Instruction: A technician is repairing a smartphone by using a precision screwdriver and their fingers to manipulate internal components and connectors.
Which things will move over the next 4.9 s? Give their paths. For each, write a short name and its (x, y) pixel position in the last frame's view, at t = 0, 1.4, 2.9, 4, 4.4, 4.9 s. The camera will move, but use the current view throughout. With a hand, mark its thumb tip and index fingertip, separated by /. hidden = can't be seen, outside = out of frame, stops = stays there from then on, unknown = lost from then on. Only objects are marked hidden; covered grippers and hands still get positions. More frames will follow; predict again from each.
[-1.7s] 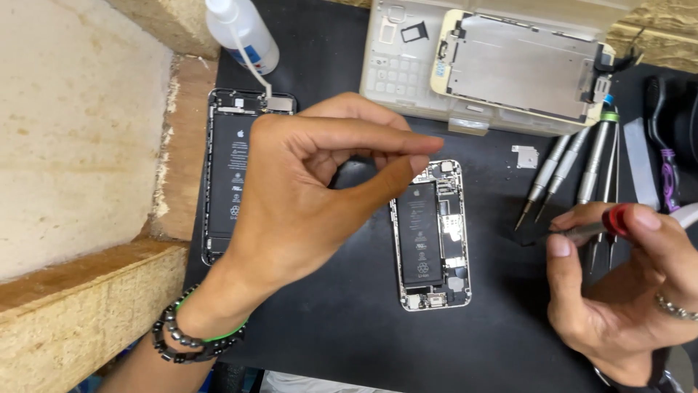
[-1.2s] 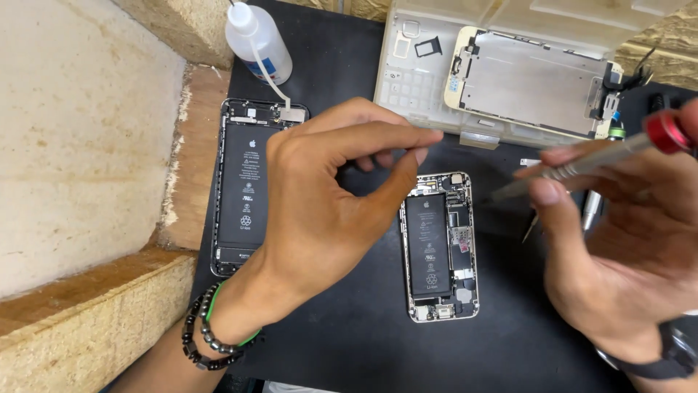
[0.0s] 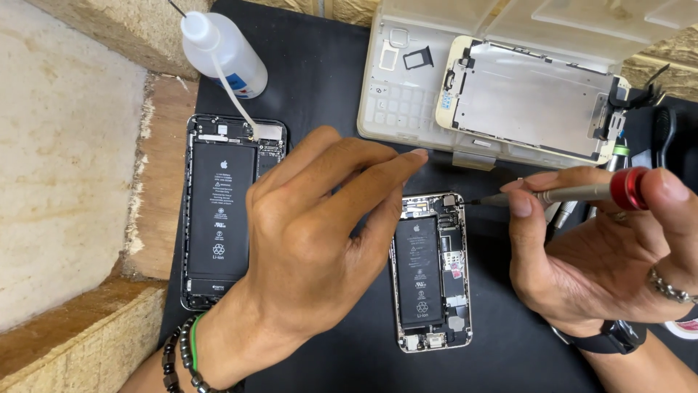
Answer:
silver precision screwdriver with red cap: (562, 194) (504, 200) (481, 205) (517, 210) (566, 208) (561, 208)
left hand: (396, 156)/(417, 155) (388, 161)/(408, 154) (371, 172)/(395, 158) (392, 171)/(413, 161) stops
right hand: (520, 186)/(652, 183) (458, 196)/(582, 199) (450, 213)/(512, 188) (467, 212)/(588, 202) (525, 203)/(674, 213) (515, 204)/(638, 205)

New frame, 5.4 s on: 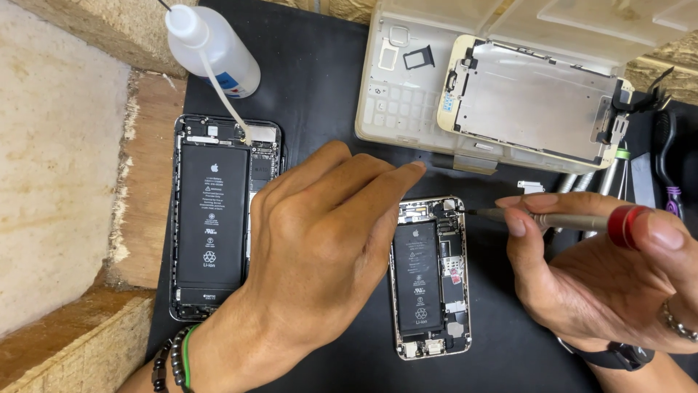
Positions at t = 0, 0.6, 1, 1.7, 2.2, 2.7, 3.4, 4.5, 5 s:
silver precision screwdriver with red cap: (560, 221) (551, 227) (555, 226) (556, 229) (566, 206) (580, 206) (578, 194) (551, 225) (549, 227)
left hand: (390, 173)/(418, 164) (408, 186)/(434, 183) (430, 184)/(427, 215) (442, 191)/(428, 209) (438, 191)/(432, 204) (430, 189)/(436, 201) (423, 190)/(424, 215) (424, 194)/(439, 202) (422, 195)/(434, 205)
right hand: (511, 209)/(644, 231) (600, 243)/(611, 294) (499, 218)/(579, 214) (493, 223)/(573, 215) (519, 191)/(662, 201) (534, 191)/(614, 192) (535, 182)/(685, 174) (483, 215)/(655, 262) (510, 219)/(632, 230)

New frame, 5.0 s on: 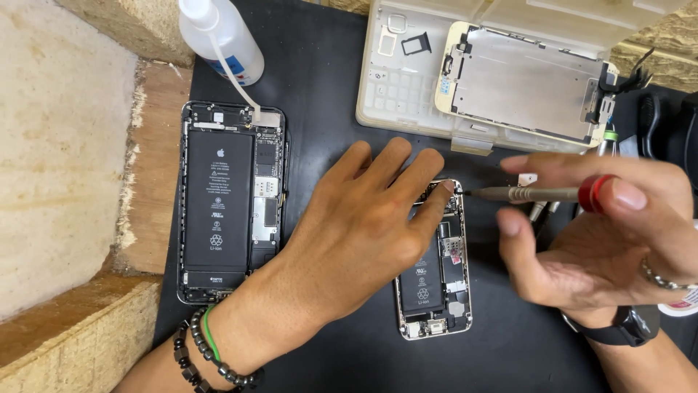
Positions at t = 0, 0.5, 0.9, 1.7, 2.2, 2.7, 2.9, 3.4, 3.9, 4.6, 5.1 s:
silver precision screwdriver with red cap: (540, 194) (537, 200) (542, 203) (544, 192) (588, 174) (596, 178) (582, 196) stops
left hand: (420, 173)/(431, 182) (424, 175)/(433, 182) (417, 180)/(437, 177) (417, 173)/(431, 185) (446, 196)/(468, 181) (445, 197)/(469, 192) (444, 199)/(468, 186) (437, 199)/(464, 185) (439, 197)/(463, 185) (432, 199)/(463, 183) (426, 199)/(463, 185)
right hand: (504, 194)/(615, 186) (578, 204)/(508, 198) (492, 204)/(522, 197) (523, 188)/(562, 177) (565, 172)/outside (561, 179)/outside (542, 196)/outside (546, 182)/outside (547, 179)/outside (546, 177)/outside (543, 180)/outside

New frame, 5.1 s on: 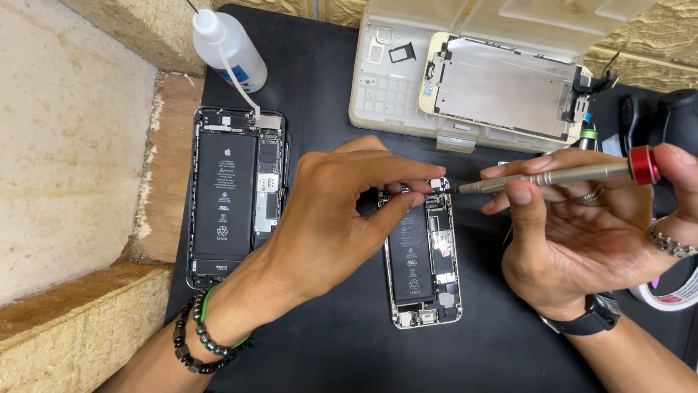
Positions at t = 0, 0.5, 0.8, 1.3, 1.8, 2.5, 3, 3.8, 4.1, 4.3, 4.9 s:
silver precision screwdriver with red cap: (549, 179) (547, 179) (554, 180) (605, 239) (562, 259) (546, 259) (552, 265) (581, 286) stops
left hand: (413, 188)/(443, 173) (419, 195)/(441, 174) (423, 191)/(441, 175) (432, 207)/(419, 249) (401, 181)/(417, 220) (395, 168)/(446, 172) (402, 177)/(448, 182) (453, 261)/(481, 229) stops
right hand: (521, 171)/(660, 156) (517, 172)/(660, 151) (524, 167)/(663, 155) (552, 220)/(583, 237) (522, 256)/(640, 254) (506, 252)/(626, 244) (518, 264)/(630, 262) (556, 261)/(550, 307) (557, 263)/(536, 287) (553, 264)/(536, 297) (545, 277)/(617, 284)

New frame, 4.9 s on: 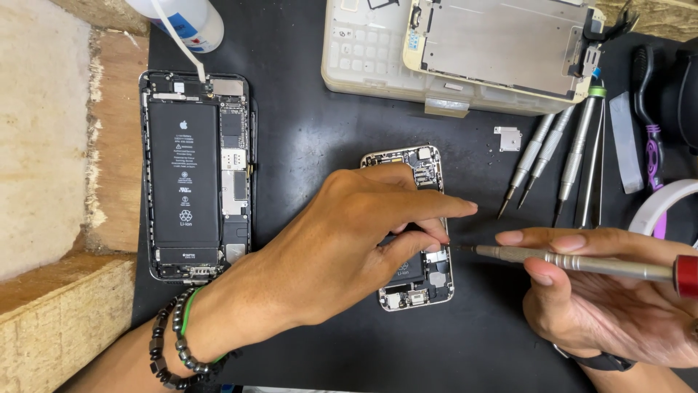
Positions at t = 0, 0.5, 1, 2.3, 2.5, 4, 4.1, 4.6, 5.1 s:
silver precision screwdriver with red cap: (578, 263) (577, 259) (578, 258) (565, 288) (561, 287) (546, 305) (544, 298) (544, 301) (562, 251)
left hand: (441, 243)/(472, 206) (441, 244)/(471, 207) (435, 239)/(468, 208) (439, 238)/(393, 270) (437, 236)/(393, 270) (424, 238)/(384, 280) (419, 240)/(380, 282) (410, 246)/(379, 279) (403, 258)/(382, 273)
right hand: (544, 254)/(625, 263) (544, 249)/(632, 246) (543, 248)/(675, 275) (509, 281)/(537, 269) (505, 281)/(532, 268) (529, 319)/(512, 266) (547, 308)/(514, 261) (504, 297)/(502, 270) (497, 238)/(518, 258)

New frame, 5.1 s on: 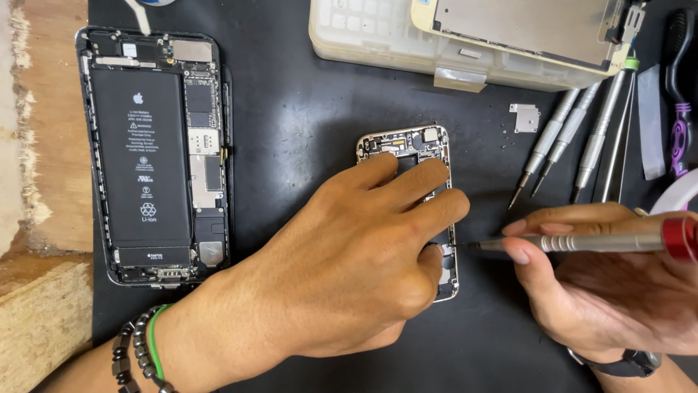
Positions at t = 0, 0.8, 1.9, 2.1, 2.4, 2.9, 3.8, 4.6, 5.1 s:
silver precision screwdriver with red cap: (578, 242) (576, 232) (565, 226) (565, 222) (602, 204) (619, 184) (625, 193) (543, 101) (534, 112)
left hand: (404, 253)/(381, 271) (400, 260)/(381, 271) (419, 266)/(390, 274) (417, 269)/(393, 279) (394, 220)/(414, 221) (472, 261)/(481, 221) (284, 178)/(294, 196) (264, 180)/(297, 194) (288, 145)/(314, 201)
right hand: (505, 228)/(527, 250) (513, 216)/(538, 241) (510, 228)/(660, 205) (514, 218)/(664, 190) (545, 177)/(584, 214) (581, 164)/(621, 213) (548, 168)/(595, 209) (469, 101)/(657, 42) (456, 107)/(656, 85)

